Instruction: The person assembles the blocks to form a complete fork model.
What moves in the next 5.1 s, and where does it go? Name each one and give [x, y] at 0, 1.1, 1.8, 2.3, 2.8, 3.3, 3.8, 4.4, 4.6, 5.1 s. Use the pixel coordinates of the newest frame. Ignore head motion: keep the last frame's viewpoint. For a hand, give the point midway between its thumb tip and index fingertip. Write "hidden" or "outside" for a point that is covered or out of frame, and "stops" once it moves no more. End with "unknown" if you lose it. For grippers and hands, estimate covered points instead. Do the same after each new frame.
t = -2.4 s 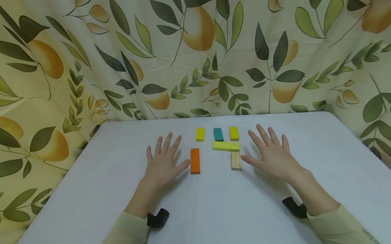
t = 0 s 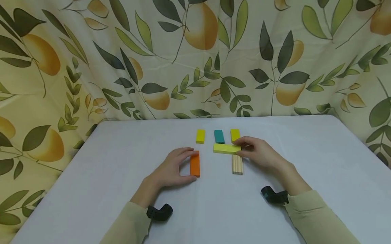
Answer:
orange long block: [195, 164] [195, 164] [197, 164] [198, 164] [207, 167] [213, 169] [217, 169] stops
long yellow block: [227, 148] [227, 148] [227, 148] [225, 147] [220, 147] [216, 148] stops
left hand: [205, 164] [204, 165] [205, 165] [207, 164] [215, 168] [222, 170] [225, 170] stops
right hand: [242, 149] [243, 149] [243, 148] [241, 147] [236, 148] [232, 148] stops

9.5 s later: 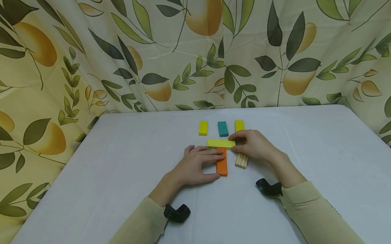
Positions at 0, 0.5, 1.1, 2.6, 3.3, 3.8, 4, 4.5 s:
left hand: [229, 166] [230, 166] [226, 161] [226, 150] [230, 154] [231, 158] stops
right hand: [236, 144] [236, 144] [237, 141] [246, 152] [246, 159] stops

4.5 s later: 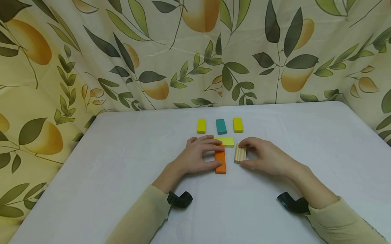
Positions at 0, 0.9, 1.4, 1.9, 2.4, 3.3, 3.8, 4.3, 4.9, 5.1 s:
natural wood striped block: [241, 154] [240, 152] [239, 151] [236, 155] [230, 164] [226, 176] [224, 182] [223, 186] stops
right hand: [246, 156] [245, 154] [245, 154] [242, 159] [237, 168] [233, 178] [230, 186] [229, 189] stops

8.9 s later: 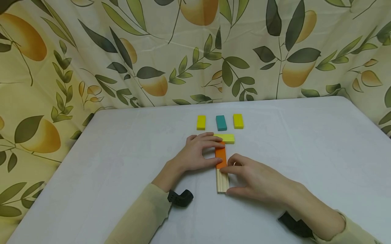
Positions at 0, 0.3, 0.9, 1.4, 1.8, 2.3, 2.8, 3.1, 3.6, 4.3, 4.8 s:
right hand: [230, 182] [230, 183] [230, 184] [230, 183] [232, 178] [240, 165] [242, 144] [243, 128] [241, 119] [244, 122] [246, 123]

